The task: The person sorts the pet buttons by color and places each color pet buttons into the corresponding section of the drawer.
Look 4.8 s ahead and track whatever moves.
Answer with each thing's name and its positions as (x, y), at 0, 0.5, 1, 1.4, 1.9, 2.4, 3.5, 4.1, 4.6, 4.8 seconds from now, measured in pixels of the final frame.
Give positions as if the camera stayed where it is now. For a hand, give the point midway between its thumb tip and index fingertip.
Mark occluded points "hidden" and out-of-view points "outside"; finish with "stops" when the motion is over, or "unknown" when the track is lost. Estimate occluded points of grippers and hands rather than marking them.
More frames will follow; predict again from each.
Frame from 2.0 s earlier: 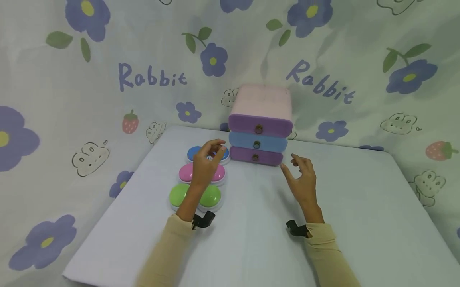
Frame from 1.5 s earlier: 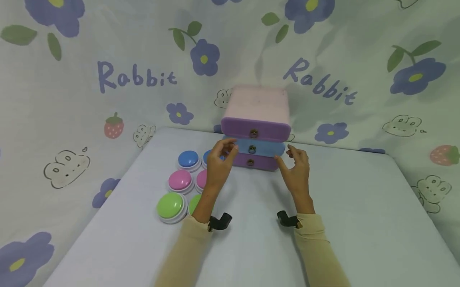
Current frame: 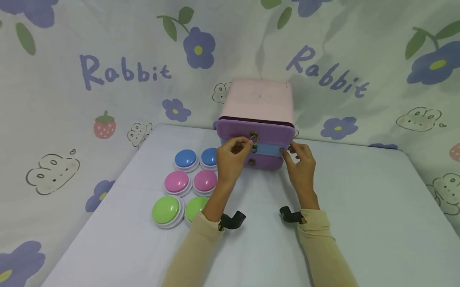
purple drawer: (256, 132) (256, 136) (255, 138) (256, 140) (256, 142) (255, 143) stops
green pet button: (167, 211) (167, 211) (167, 211) (167, 211) (167, 211) (167, 211) (167, 211) (166, 209) (165, 206) (165, 201)
left hand: (243, 143) (243, 149) (242, 155) (242, 160) (241, 165) (241, 168) (178, 196) (157, 210) (155, 211) (154, 205)

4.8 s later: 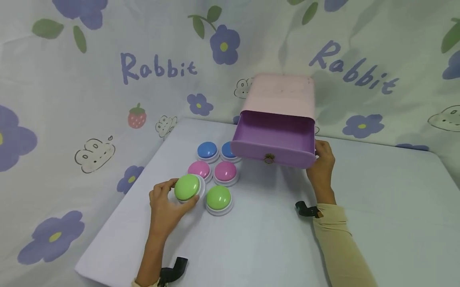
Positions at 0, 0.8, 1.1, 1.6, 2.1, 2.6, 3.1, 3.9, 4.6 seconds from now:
green pet button: (188, 188) (207, 141) (227, 130) (247, 121) (252, 125) (260, 139) stops
left hand: (179, 191) (198, 142) (217, 130) (238, 121) (244, 121) (236, 132) (215, 167) (209, 194) (209, 202)

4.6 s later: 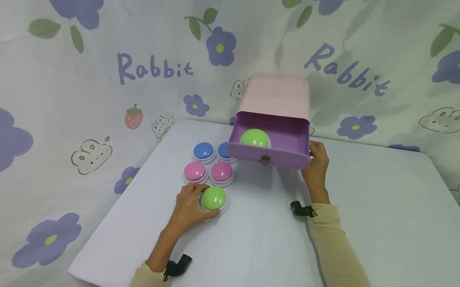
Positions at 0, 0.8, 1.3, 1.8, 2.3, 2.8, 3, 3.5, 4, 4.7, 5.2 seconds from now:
green pet button: (214, 199) (203, 177) (208, 153) (240, 132) (273, 124) (295, 123) (300, 125) (302, 130) stops
left hand: (205, 202) (193, 180) (195, 153) (226, 134) (256, 127) (276, 128) (279, 128) (281, 126) (260, 140) (259, 161) (261, 158)

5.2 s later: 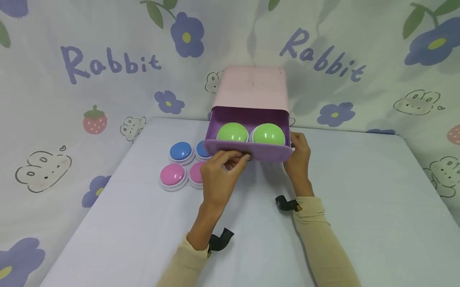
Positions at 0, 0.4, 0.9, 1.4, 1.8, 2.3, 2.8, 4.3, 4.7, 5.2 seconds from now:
purple drawer: (249, 136) (248, 134) (248, 131) (249, 126) (250, 123) (249, 119) stops
left hand: (238, 158) (239, 150) (239, 143) (239, 134) (240, 129) (240, 125) (241, 121) (240, 142) stops
right hand: (277, 137) (276, 136) (276, 137) (274, 136) (274, 135) (274, 134) (274, 134) (277, 121) stops

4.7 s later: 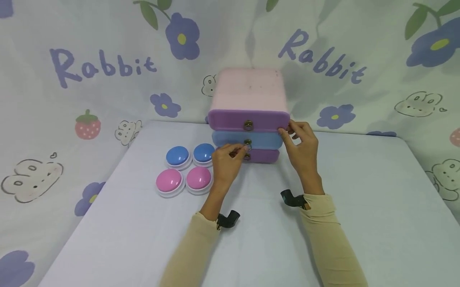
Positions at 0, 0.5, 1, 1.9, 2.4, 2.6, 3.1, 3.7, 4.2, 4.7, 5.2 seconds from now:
blue drawer: (248, 140) (246, 141) (246, 146) (248, 153) (248, 157) (249, 158) (248, 159) stops
left hand: (239, 147) (239, 149) (239, 157) (238, 170) (237, 181) (238, 184) (237, 188) (224, 193) (167, 184) (156, 185) (154, 184)

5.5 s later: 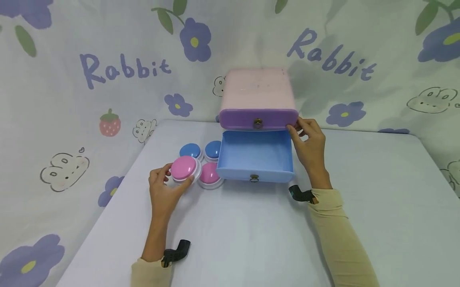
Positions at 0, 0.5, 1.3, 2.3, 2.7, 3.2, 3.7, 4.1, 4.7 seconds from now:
pink pet button: (185, 169) (203, 149) (236, 146) (241, 160) stops
pink pet button: (210, 175) (210, 175) (210, 175) (210, 175) (210, 175) (210, 175) (208, 173) (208, 173) (202, 168)
left hand: (173, 172) (191, 151) (225, 146) (201, 154) (196, 165) (197, 172) (200, 175) (200, 176) (193, 170)

